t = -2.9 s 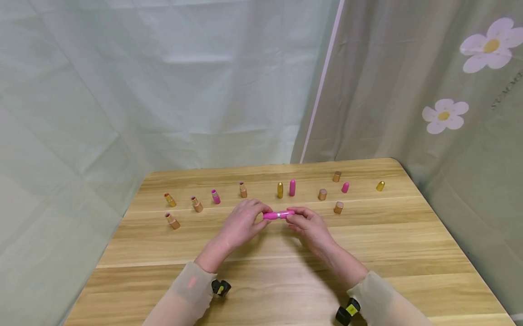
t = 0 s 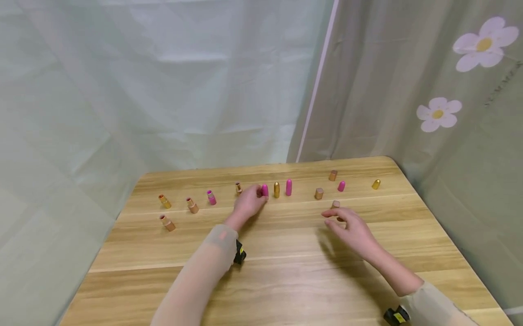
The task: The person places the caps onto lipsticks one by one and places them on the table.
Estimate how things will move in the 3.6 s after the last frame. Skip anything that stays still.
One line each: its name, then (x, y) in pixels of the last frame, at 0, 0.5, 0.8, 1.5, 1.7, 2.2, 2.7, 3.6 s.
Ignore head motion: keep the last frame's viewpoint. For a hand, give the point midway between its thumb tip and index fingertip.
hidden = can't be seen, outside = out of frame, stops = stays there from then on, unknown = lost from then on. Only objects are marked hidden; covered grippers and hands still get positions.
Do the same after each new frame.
gold lipstick cap: (376, 184) (376, 184) (376, 184) (376, 184) (376, 184) (376, 184) (377, 182) (363, 177)
left hand: (257, 196) (256, 193) (256, 195) (259, 216) (270, 225) (299, 246) unknown
right hand: (316, 218) (317, 219) (322, 216) (373, 192) (384, 186) (375, 183) (369, 183) (356, 177)

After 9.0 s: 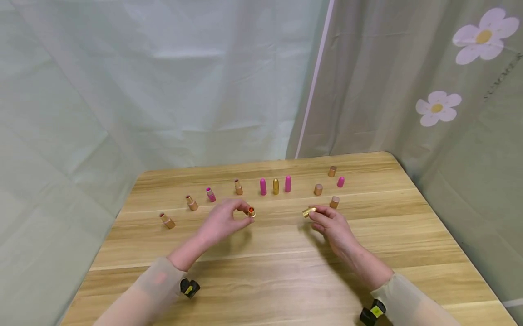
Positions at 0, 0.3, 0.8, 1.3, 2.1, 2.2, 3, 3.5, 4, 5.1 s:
gold lipstick cap: (309, 212) (309, 212) (309, 212) (308, 212) (302, 210) (300, 210) (288, 213) (282, 215) (283, 215) (259, 203)
gold lipstick body: (251, 213) (257, 229) (256, 233) (255, 233) (261, 220) (262, 219) (268, 215) (268, 216) (269, 215) (258, 210)
left hand: (243, 218) (250, 234) (248, 238) (248, 237) (251, 224) (253, 223) (259, 220) (262, 220) (264, 219) (250, 212)
right hand: (301, 212) (301, 212) (300, 212) (299, 213) (294, 211) (291, 211) (280, 214) (276, 215) (275, 216) (282, 210)

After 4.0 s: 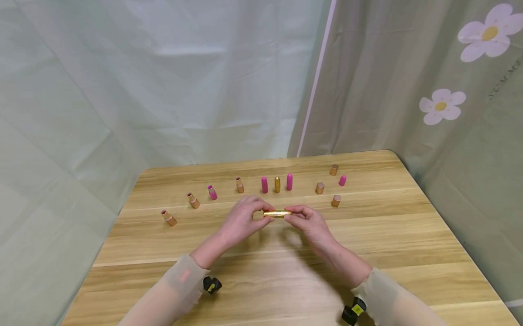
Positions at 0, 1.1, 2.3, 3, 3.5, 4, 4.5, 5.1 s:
gold lipstick cap: (284, 214) (260, 202) (255, 184) stops
gold lipstick body: (270, 214) (259, 208) (256, 190) stops
left hand: (265, 218) (251, 210) (248, 193) (248, 189) (242, 195) (251, 208) (274, 233) (298, 250)
right hand: (276, 214) (283, 209) (315, 209) (317, 210) (334, 204) (349, 196) (336, 197) (326, 201)

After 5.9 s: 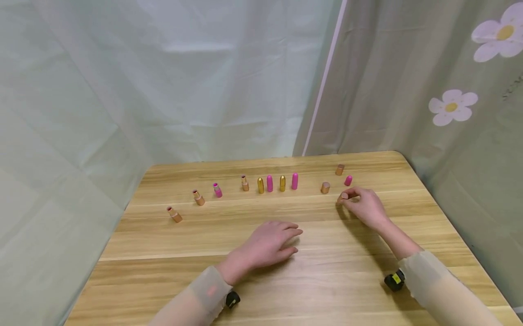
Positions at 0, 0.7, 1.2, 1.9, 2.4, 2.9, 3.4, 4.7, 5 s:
rose-gold lipstick cap: (342, 198) (337, 197) (330, 202) (332, 203) (332, 203) (332, 203) (325, 204) (296, 211) (294, 212)
rose-gold lipstick body: (245, 184) (245, 184) (245, 184) (245, 183) (244, 185) (244, 198) (265, 209) (282, 215) (280, 216)
left hand: (291, 241) (242, 198) (232, 185) (236, 185) (235, 188) (235, 201) (253, 213) (274, 218) (274, 218)
right hand: (334, 200) (331, 198) (323, 203) (324, 203) (324, 203) (324, 203) (317, 204) (290, 211) (287, 212)

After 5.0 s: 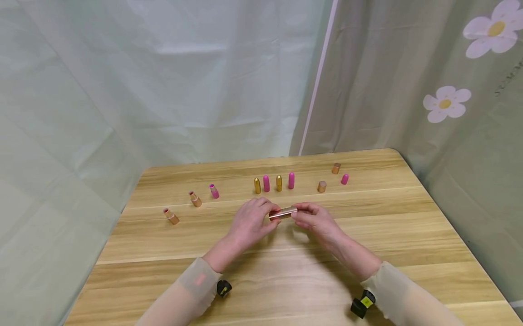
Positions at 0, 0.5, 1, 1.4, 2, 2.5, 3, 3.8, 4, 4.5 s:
rose-gold lipstick cap: (290, 212) (288, 213) (276, 212) (251, 200) (243, 190) (245, 186) stops
rose-gold lipstick body: (276, 216) (276, 219) (269, 217) (250, 207) (243, 197) (246, 192) stops
left hand: (270, 218) (273, 222) (263, 218) (242, 207) (234, 194) (237, 190) (235, 188) (244, 209) (254, 212) (286, 225)
right hand: (284, 211) (281, 213) (279, 211) (295, 208) (315, 210) (324, 213) (325, 214) (343, 200) (349, 193) (346, 180)

